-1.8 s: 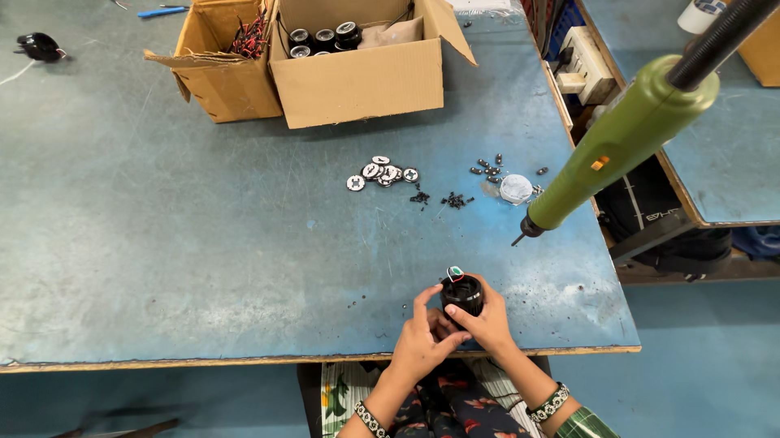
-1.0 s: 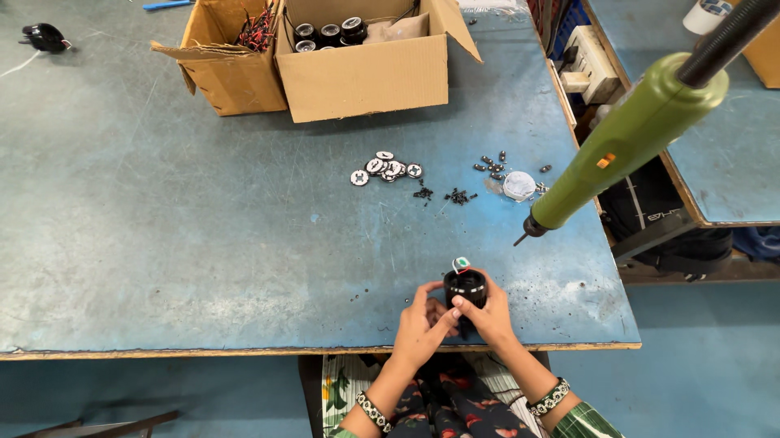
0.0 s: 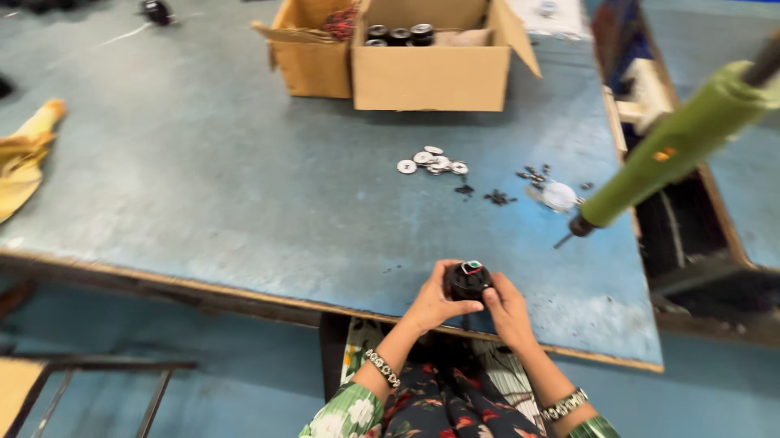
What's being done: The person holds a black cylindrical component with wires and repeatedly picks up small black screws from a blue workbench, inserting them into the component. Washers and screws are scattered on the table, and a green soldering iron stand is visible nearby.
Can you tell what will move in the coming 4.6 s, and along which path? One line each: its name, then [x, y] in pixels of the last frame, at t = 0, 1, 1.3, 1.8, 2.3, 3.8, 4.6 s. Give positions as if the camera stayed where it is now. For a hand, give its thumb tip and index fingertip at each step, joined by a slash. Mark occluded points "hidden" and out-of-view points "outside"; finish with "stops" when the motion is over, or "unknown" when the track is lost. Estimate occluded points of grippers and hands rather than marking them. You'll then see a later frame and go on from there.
black finned cylindrical housing with wires: [467, 282] [453, 272] [452, 277] [452, 277] [457, 270] [492, 296] [499, 309]
left hand: [477, 308]/[462, 267] [476, 291]/[452, 256] [474, 294]/[450, 260] [473, 295]/[450, 262] [475, 287]/[454, 255] [494, 295]/[499, 268] [498, 302]/[510, 284]
right hand: [483, 287]/[482, 277] [480, 280]/[473, 270] [480, 283]/[473, 273] [478, 283]/[471, 272] [482, 283]/[477, 267] [500, 308]/[515, 307] [515, 328]/[532, 326]

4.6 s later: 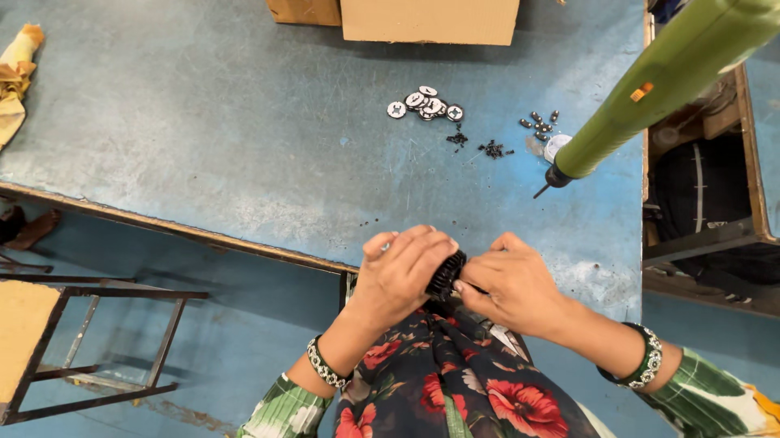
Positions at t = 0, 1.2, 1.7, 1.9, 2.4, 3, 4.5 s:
black finned cylindrical housing with wires: [441, 273] [442, 287] [443, 297] [446, 305] [444, 300] [453, 324] [453, 301]
left hand: [441, 265]/[452, 246] [441, 279]/[449, 258] [446, 282]/[449, 266] [445, 290]/[456, 275] [454, 286]/[452, 270] [449, 307]/[462, 293] [469, 314]/[461, 273]
right hand: [458, 293]/[477, 293] [460, 301]/[478, 298] [459, 316]/[482, 321] [467, 319]/[489, 318] [446, 328]/[467, 335] [473, 336]/[491, 335] [482, 326]/[484, 315]

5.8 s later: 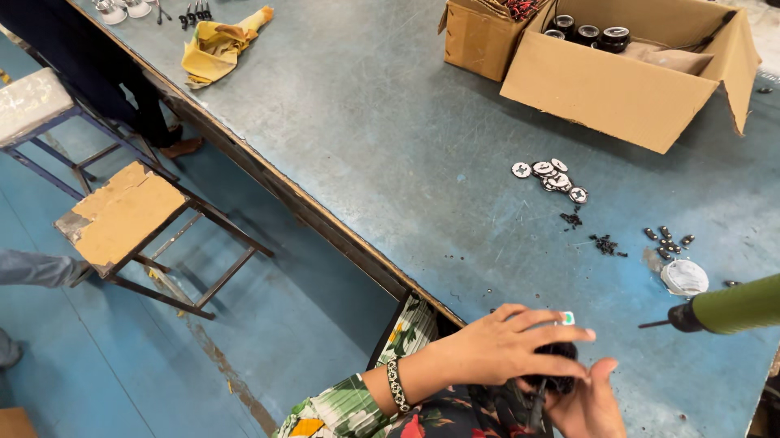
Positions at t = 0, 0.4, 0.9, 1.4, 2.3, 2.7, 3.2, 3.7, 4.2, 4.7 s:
black finned cylindrical housing with wires: [552, 366] [574, 344] [564, 354] [572, 352] [574, 349] [570, 348] [581, 354] [585, 361] [592, 375] [602, 379]
left hand: [530, 389]/[581, 369] [525, 342]/[525, 321] [536, 363]/[531, 354] [539, 353]/[542, 366] [541, 352]/[542, 368] [540, 348]/[543, 369] [547, 342]/[538, 359] [551, 349]/[536, 360] [553, 368]/[536, 373] [555, 368]/[539, 373]
right hand: [612, 361]/[548, 345] [576, 354]/[582, 320] [563, 364]/[579, 326] [574, 364]/[582, 324] [582, 361]/[587, 322] [573, 363]/[580, 318] [575, 361]/[594, 328] [581, 368]/[600, 336] [587, 381]/[612, 344] [594, 387]/[629, 347]

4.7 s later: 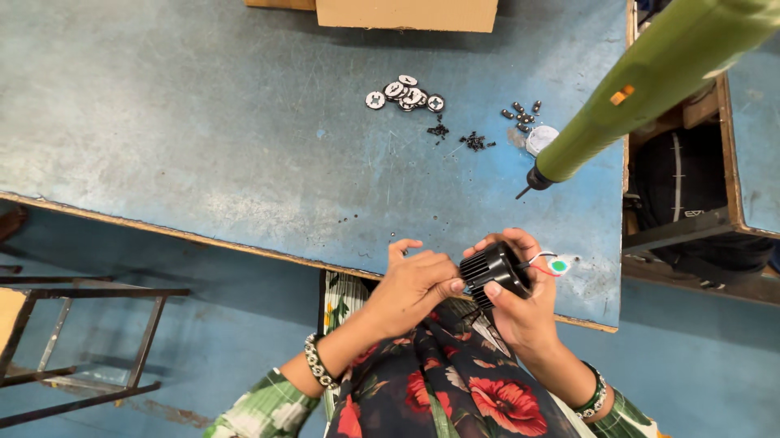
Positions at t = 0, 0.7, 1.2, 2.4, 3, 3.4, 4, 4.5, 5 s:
black finned cylindrical housing with wires: [495, 274] [507, 274] [516, 281] [524, 278] [504, 260] [490, 261] [492, 259] [492, 271] [474, 308]
left hand: [456, 284]/[448, 293] [482, 299]/[485, 313] [483, 297]/[475, 306] [482, 291]/[476, 295] [486, 297]/[492, 300] [490, 300]/[483, 284] [478, 304]/[479, 284] [466, 295]/[467, 296] [432, 308]/[438, 299]
right hand: [489, 286]/[505, 235] [498, 289]/[519, 228] [506, 298]/[528, 230] [525, 296]/[541, 230] [532, 247]/[492, 228] [519, 232]/[469, 242] [534, 235]/[476, 235] [514, 288]/[498, 225] [456, 351]/[472, 273]

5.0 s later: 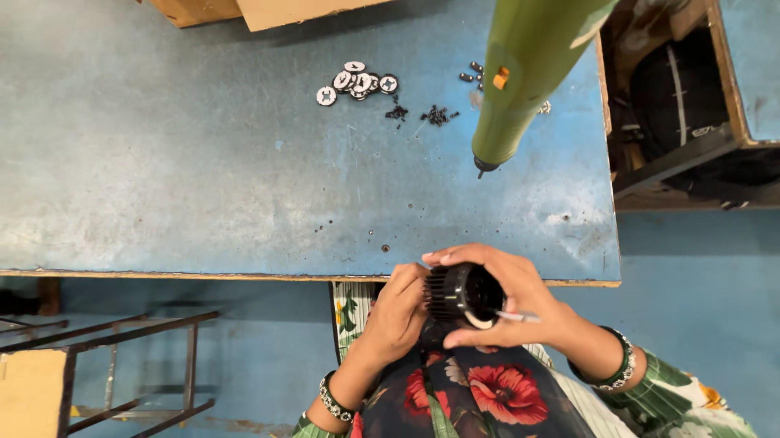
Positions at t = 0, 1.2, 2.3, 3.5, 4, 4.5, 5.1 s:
left hand: [426, 301]/[429, 290] [445, 319]/[439, 314] [436, 311]/[431, 305] [442, 314]/[438, 311] [425, 313]/[421, 306] [432, 318]/[427, 314] [422, 315]/[416, 312]
right hand: [448, 346]/[449, 264] [471, 334]/[470, 267] [464, 328]/[464, 266] [466, 321]/[467, 265] [463, 326]/[463, 271] stops

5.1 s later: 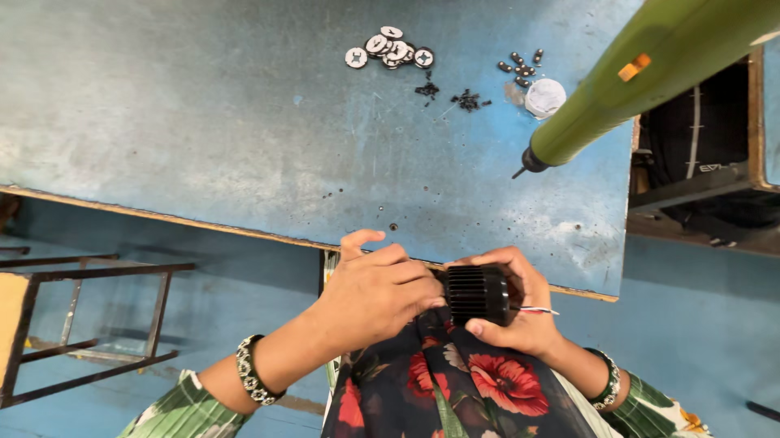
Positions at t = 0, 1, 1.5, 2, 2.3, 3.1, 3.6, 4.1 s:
black finned cylindrical housing with wires: [478, 296] [475, 270] [472, 256] [473, 257] [462, 245] [465, 238] [432, 254] [411, 252]
left hand: [430, 302]/[424, 298] [458, 304]/[451, 316] [449, 282]/[458, 294] [448, 285]/[459, 293] [427, 268]/[432, 284] [388, 273]/[390, 224] [414, 251]/[435, 216] [371, 226]/[419, 231]
right hand: [470, 321]/[478, 262] [489, 257]/[457, 244] [476, 265]/[456, 226] [466, 273]/[455, 219] [455, 265]/[450, 210] [476, 238]/[441, 207] [469, 203]/[429, 197] [426, 273]/[425, 223]

